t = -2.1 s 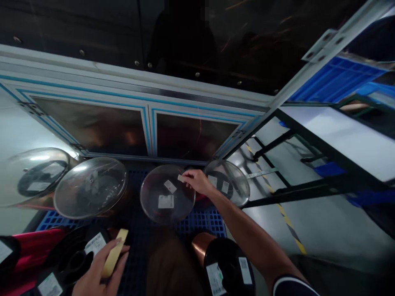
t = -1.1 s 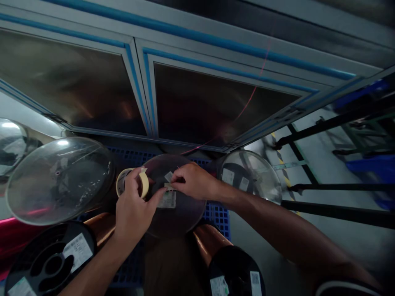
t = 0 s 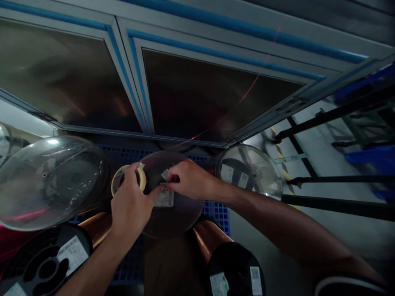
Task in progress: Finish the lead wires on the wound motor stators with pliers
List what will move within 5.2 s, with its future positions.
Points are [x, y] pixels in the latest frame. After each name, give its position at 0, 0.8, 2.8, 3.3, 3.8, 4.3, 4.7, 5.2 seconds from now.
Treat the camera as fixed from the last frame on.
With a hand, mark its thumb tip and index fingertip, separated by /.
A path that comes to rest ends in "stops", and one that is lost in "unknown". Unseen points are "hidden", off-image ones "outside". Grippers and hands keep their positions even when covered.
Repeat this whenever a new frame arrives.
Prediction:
roll of yellowish masking tape: [128, 181] [129, 180] outside outside [117, 285] [131, 233] [141, 201] [140, 181]
small piece of masking tape: hidden hidden outside outside [181, 287] [161, 237] [164, 211] [165, 193]
left hand: [160, 182]/[138, 166] [159, 178]/[140, 165] outside outside unknown
right hand: [167, 186]/[170, 189] [168, 185]/[179, 172] outside outside [180, 279]/[176, 287] [167, 245]/[159, 237] [168, 209]/[166, 219] [170, 194]/[166, 197]

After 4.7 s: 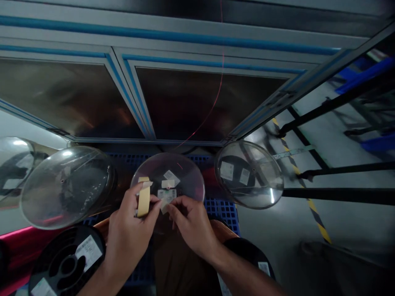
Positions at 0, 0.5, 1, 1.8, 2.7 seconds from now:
roll of yellowish masking tape: [143, 197] [143, 181] stops
small piece of masking tape: [165, 206] [166, 191] stops
left hand: [157, 200]/[148, 185] [160, 184]/[153, 168] stops
right hand: [169, 205]/[167, 213] [171, 191]/[167, 195] [171, 191]/[168, 195] stops

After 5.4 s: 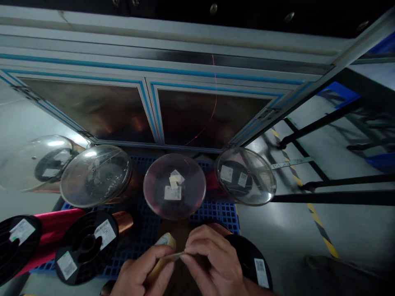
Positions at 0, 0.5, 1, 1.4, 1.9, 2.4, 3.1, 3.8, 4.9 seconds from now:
roll of yellowish masking tape: hidden hidden [158, 223] [160, 216] [161, 216] [166, 171] [164, 165] [161, 166] [160, 168]
small piece of masking tape: [175, 256] [180, 237] [183, 223] [181, 221] [185, 221] [193, 190] [185, 184] [177, 178] [177, 176]
right hand: [188, 251]/[187, 256] [184, 248]/[180, 255] [186, 222]/[184, 228] [187, 223]/[177, 227] [185, 222]/[182, 200] [196, 188]/[195, 193] [188, 183]/[186, 186] [181, 179]/[180, 185] [179, 179]/[179, 184]

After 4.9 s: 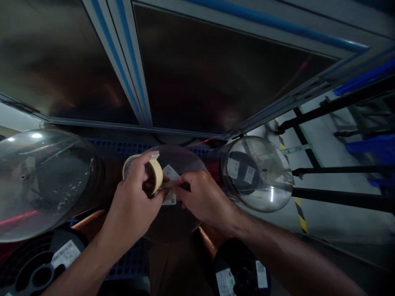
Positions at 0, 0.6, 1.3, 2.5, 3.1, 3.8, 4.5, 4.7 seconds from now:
left hand: [163, 187]/[156, 153] [165, 186]/[158, 156] [164, 186]/[159, 157] [168, 185]/[159, 157] [170, 192]/[162, 160] [168, 187]/[162, 161] [162, 188]/[161, 160] [160, 188]/[161, 160]
right hand: [175, 188]/[174, 196] [175, 187]/[174, 193] [177, 187]/[178, 190] [174, 184]/[180, 181] [173, 184]/[181, 177] [192, 210]/[184, 190] [179, 225]/[170, 199] [177, 230]/[171, 200]

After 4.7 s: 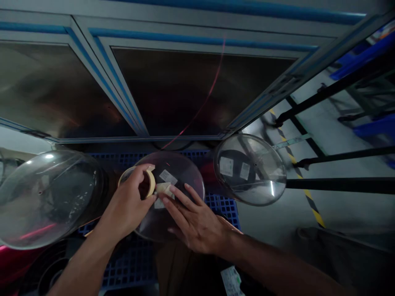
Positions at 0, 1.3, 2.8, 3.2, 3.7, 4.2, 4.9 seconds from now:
left hand: [155, 191]/[154, 166] [156, 189]/[154, 166] [158, 185]/[148, 165] [160, 188]/[149, 165] [158, 189]/[149, 164] [158, 190]/[148, 165] [162, 183]/[150, 164]
right hand: [173, 227]/[165, 201] [178, 201]/[165, 181] [178, 209]/[169, 189] [180, 199]/[169, 181] [182, 197]/[163, 185] [181, 198]/[169, 185] [180, 205]/[166, 194]

